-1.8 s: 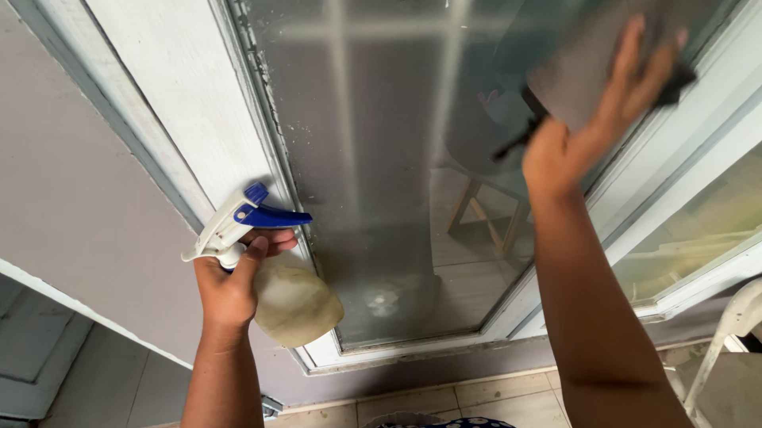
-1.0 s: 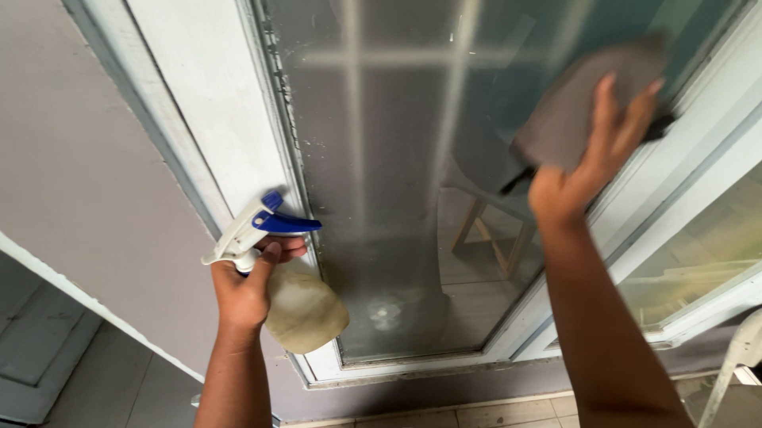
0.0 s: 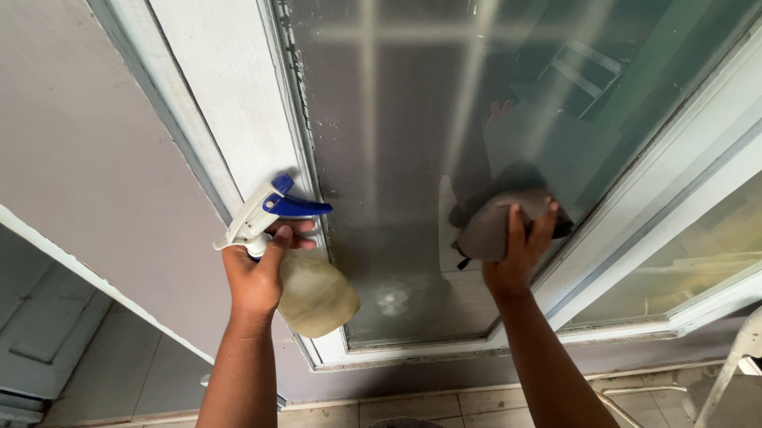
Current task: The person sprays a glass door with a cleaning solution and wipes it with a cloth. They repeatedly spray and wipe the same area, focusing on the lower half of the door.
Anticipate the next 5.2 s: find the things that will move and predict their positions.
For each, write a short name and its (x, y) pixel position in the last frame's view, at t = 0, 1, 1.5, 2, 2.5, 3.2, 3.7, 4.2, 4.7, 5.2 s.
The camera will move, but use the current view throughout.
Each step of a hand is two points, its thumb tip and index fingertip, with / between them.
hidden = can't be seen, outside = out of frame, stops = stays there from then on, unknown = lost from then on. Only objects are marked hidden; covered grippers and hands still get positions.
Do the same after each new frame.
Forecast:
spray bottle with blue trigger: (298, 269) (413, 333) (496, 344) (471, 352) (474, 337) (478, 317) (308, 278) (288, 274) (288, 268) (288, 267)
gray cleaning cloth: (508, 225) (520, 262) (499, 293) (526, 287) (596, 266) (639, 281) (589, 252) (569, 234) (615, 122) (542, 43)
left hand: (284, 227)/(292, 216) (377, 275)/(378, 232) (509, 325)/(446, 226) (482, 328)/(448, 245) (483, 324)/(471, 237) (491, 308)/(492, 224) (296, 251)/(305, 188) (286, 229)/(298, 195) stops
right hand: (488, 229)/(510, 208) (504, 275)/(520, 246) (505, 301)/(468, 307) (533, 293)/(518, 280) (603, 272)/(592, 252) (640, 292)/(630, 277) (581, 266)/(593, 255) (558, 247)/(566, 243) (589, 163)/(633, 106) (525, 61)/outside

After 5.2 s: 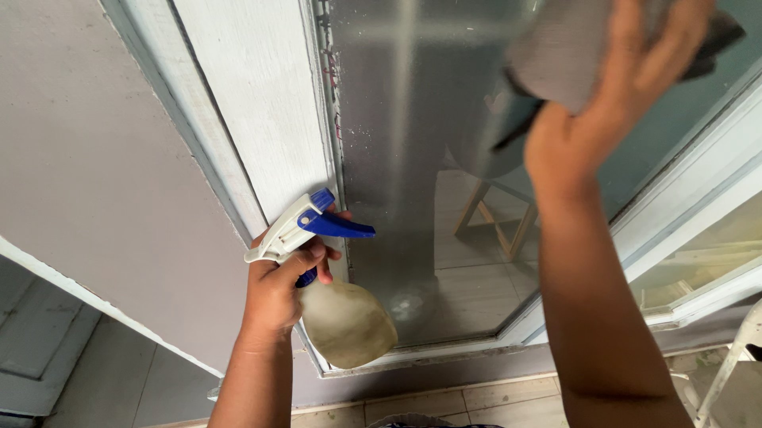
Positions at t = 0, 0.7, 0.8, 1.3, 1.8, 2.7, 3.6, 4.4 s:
gray cleaning cloth: (607, 48) (562, 191) (646, 130) (420, 36) (562, 213) (573, 180) (380, 1) outside
left hand: (317, 250)/(329, 210) (313, 258)/(328, 214) (311, 259)/(328, 215) stops
right hand: (581, 66)/outside (522, 206)/(563, 170) (607, 169)/(656, 109) (440, 76)/(368, 14) (527, 218)/(554, 196) (522, 211)/(574, 152) (360, 35)/outside (713, 27)/outside

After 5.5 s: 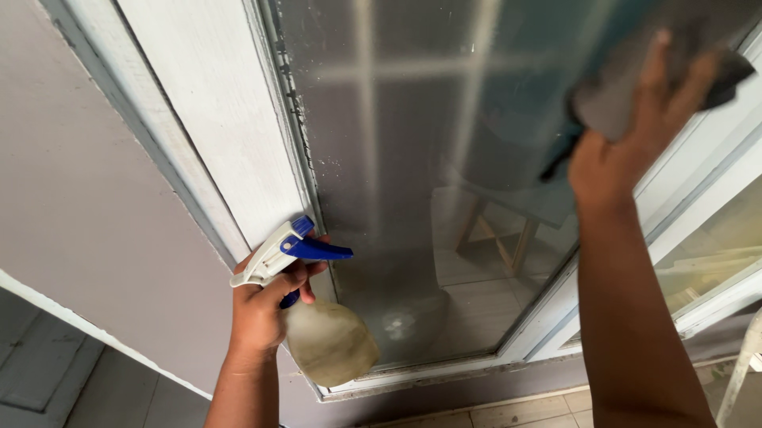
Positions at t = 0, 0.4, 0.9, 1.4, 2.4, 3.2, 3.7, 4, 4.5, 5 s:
gray cleaning cloth: (655, 77) (656, 102) (364, 171) (492, 162) (378, 217) (583, 214) (397, 264) (374, 262) (513, 252) (535, 250)
right hand: (624, 97)/(669, 34) (615, 131)/(654, 78) (377, 197)/(331, 169) (457, 174)/(481, 134) (357, 238)/(347, 216) (559, 216)/(583, 188) (400, 267)/(379, 259) (372, 278)/(356, 275) (497, 256)/(499, 242) (519, 258)/(516, 241)

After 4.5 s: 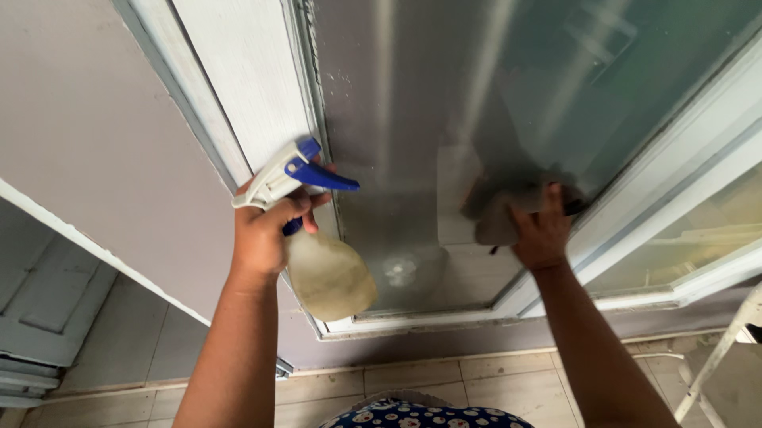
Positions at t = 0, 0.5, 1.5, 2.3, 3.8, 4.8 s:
gray cleaning cloth: (520, 214) (543, 214) (493, 241) (405, 258) (418, 272) (509, 277)
right hand: (503, 217)/(507, 202) (525, 222)/(524, 203) (501, 254)/(471, 251) (424, 268)/(397, 267) (426, 280)/(408, 282) (527, 292)/(492, 279)

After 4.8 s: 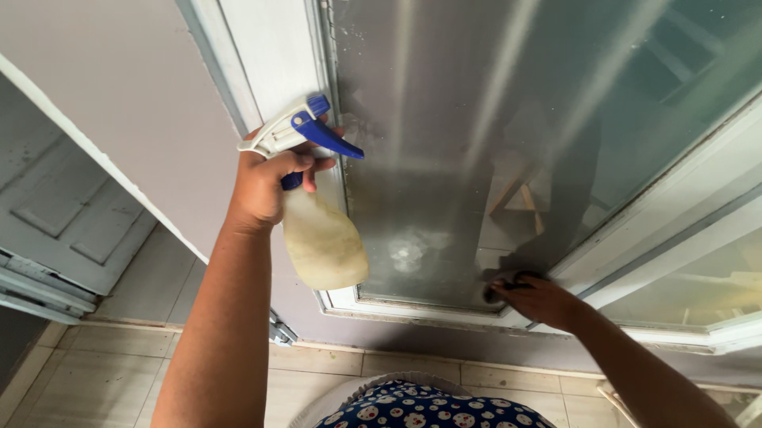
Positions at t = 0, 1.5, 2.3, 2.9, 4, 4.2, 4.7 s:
gray cleaning cloth: (512, 289) (487, 293) (379, 280) (477, 307) (378, 265) (401, 231) (409, 290)
left hand: (297, 163)/(321, 127) (304, 155)/(325, 127) (306, 152)/(326, 112) (303, 156)/(323, 118) (304, 161)/(328, 125) stops
right hand: (529, 307)/(494, 287) (492, 309)/(468, 291) (395, 293)/(382, 290) (483, 327)/(462, 312) (388, 284)/(375, 277) (394, 251)/(382, 238) (412, 295)/(398, 290)

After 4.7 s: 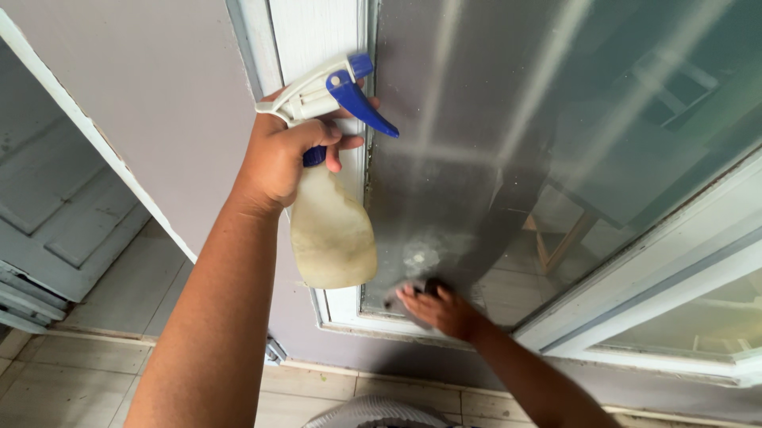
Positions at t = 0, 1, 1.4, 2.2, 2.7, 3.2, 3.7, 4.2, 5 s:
spray bottle with blue trigger: (323, 183) (328, 172) (323, 168) (326, 179) (318, 190) (307, 187) (304, 177) (293, 175) (290, 175)
gray cleaning cloth: (419, 301) (478, 269) (488, 322) (513, 308) (594, 171) (457, 255) (721, 16) (466, 125) outside
left hand: (325, 134)/(354, 91) (326, 129)/(349, 96) (320, 125)/(345, 94) (325, 129)/(345, 103) (316, 145)/(336, 112) (310, 143)/(340, 111) (304, 132)/(332, 100) (296, 135)/(328, 103) (295, 139)/(326, 108)
right hand: (422, 307)/(408, 300) (482, 285)/(460, 278) (496, 332)/(479, 319) (511, 323)/(510, 309) (568, 178)/(584, 151) (461, 269)/(447, 259) (672, 47)/outside (471, 137)/(454, 130) outside

